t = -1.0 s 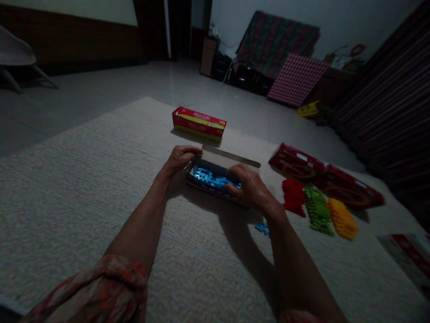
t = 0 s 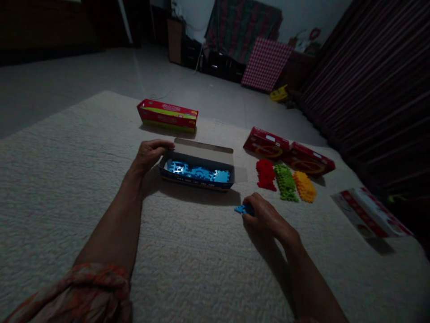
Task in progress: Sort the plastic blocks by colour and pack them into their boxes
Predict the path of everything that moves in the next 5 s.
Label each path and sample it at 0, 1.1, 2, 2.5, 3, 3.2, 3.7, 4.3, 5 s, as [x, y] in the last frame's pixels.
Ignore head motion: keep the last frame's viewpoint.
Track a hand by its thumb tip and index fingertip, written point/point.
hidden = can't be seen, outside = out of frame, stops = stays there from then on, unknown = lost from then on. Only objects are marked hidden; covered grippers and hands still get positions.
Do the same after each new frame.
small bunch of blue plastic blocks: [244, 209] [220, 174] [217, 176] [217, 176] [217, 176] hidden hidden hidden hidden
left hand: [166, 151]/[173, 146] [167, 149]/[173, 146] [155, 148]/[155, 142] [166, 151]/[164, 141] [172, 153]/[166, 130] [169, 153]/[172, 143] unknown
right hand: [250, 213]/[245, 209] [224, 177]/[222, 168] [245, 166]/[245, 163] [231, 168]/[235, 158] [228, 168]/[237, 149] [229, 171]/[235, 154] [233, 178]/[232, 170] stops

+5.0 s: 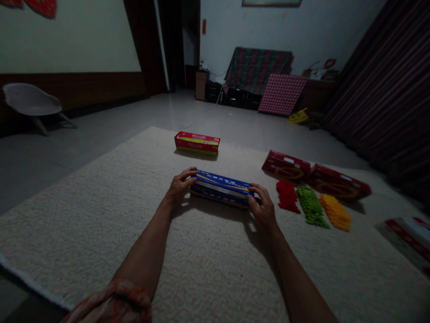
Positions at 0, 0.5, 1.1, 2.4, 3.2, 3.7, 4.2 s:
long blue cardboard box: [222, 189] [222, 190] [221, 189] [240, 162] [239, 154] stops
left hand: [197, 179]/[197, 175] [197, 183]/[196, 181] [196, 183]/[196, 182] [185, 166]/[186, 167] stops
right hand: [249, 196]/[248, 190] [248, 196]/[245, 193] [237, 201]/[231, 195] [240, 163]/[238, 155] [241, 155]/[238, 147] [244, 154]/[241, 143] [278, 167]/[280, 155]

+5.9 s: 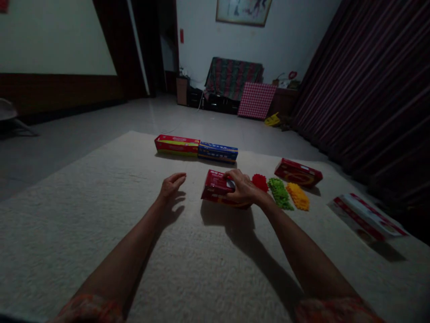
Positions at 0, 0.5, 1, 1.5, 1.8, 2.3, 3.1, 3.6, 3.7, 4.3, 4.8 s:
dark red cardboard box: [226, 189] [217, 204] [218, 205] [218, 207] [219, 207] [219, 207] [222, 205] stops
left hand: [188, 180]/[188, 177] [200, 200]/[200, 188] [203, 203]/[202, 188] [203, 204]/[204, 186] [204, 203]/[204, 185] [204, 204]/[201, 180] [203, 199]/[201, 180] [195, 187]/[197, 173] [192, 188]/[197, 174] [192, 192]/[200, 181] [203, 191]/[209, 185]
right hand: [228, 194]/[224, 179] [229, 203]/[228, 191] [234, 208]/[231, 193] [234, 208]/[230, 201] [234, 208]/[227, 199] [234, 205]/[228, 198] [238, 187]/[235, 182] [246, 179]/[238, 176] [246, 178]/[238, 172] [238, 185]/[241, 180] [233, 195]/[241, 189]

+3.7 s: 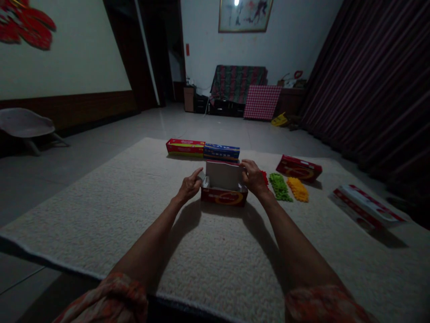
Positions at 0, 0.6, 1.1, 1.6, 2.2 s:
left hand: [198, 181]/[202, 169] [198, 184]/[205, 176] [208, 183]/[213, 179] stops
right hand: [244, 171]/[237, 166] [238, 178]/[241, 174] [234, 187]/[242, 183] [248, 187]/[245, 183] [245, 188]/[244, 185]

